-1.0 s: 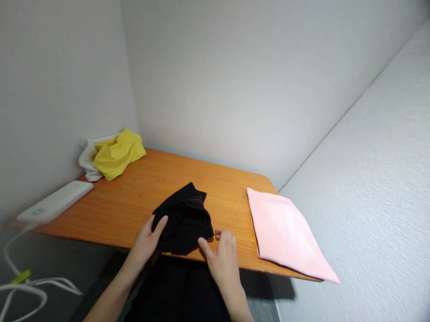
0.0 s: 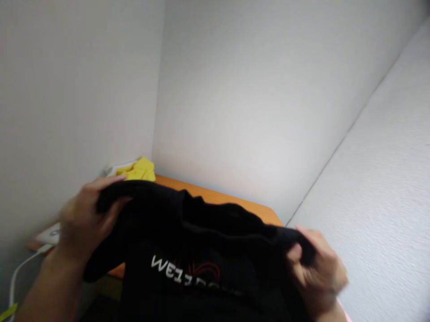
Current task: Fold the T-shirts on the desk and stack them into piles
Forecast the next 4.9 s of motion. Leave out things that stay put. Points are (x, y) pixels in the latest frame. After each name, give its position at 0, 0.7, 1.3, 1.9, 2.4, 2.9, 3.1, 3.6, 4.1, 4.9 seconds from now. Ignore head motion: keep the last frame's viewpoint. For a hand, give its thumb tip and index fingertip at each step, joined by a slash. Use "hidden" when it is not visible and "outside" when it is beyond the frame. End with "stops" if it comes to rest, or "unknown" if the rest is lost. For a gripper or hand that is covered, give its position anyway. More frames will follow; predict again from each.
black printed T-shirt: (202, 268) (179, 279) (183, 256) (204, 256) (202, 266) (214, 282) (215, 283) (196, 296) (189, 279) (182, 298)
left hand: (138, 189)/(132, 172) (168, 234)/(167, 218) outside (253, 315)/(252, 319) (173, 291)/(169, 309) (181, 308)/outside (165, 256)/(159, 268) (164, 226)/(160, 229) (194, 250)/(196, 240) (165, 283)/(183, 258)
right hand: (287, 243)/(290, 230) (217, 240)/(221, 224) (240, 223)/(244, 224) unknown

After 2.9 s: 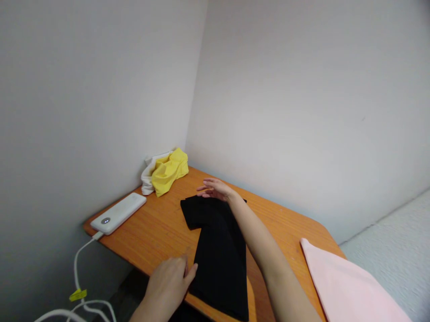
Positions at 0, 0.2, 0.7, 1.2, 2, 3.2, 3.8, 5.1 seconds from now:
black printed T-shirt: (220, 250) (221, 252) (205, 257) (201, 244) (194, 255) (175, 262) (261, 275) hidden
left hand: (193, 261)/(186, 274) (183, 223)/(178, 230) (184, 200)/(180, 201) (206, 224)/(209, 216) (182, 241)/(197, 227) (161, 240)/(153, 238) (235, 248)/(229, 228) (177, 165)/(175, 158)
right hand: (205, 185)/(204, 183) (214, 197)/(212, 191) (190, 229)/(205, 213) (152, 288)/(176, 243) outside/(193, 281) (201, 261)/(207, 270) (301, 281)/(311, 285) unknown

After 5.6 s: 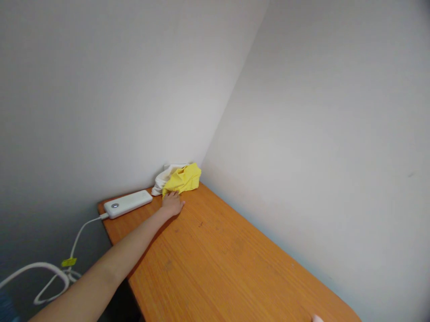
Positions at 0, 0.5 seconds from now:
yellow T-shirt: (183, 180) (212, 225)
left hand: (185, 203)/(182, 197) (200, 263)/(201, 257)

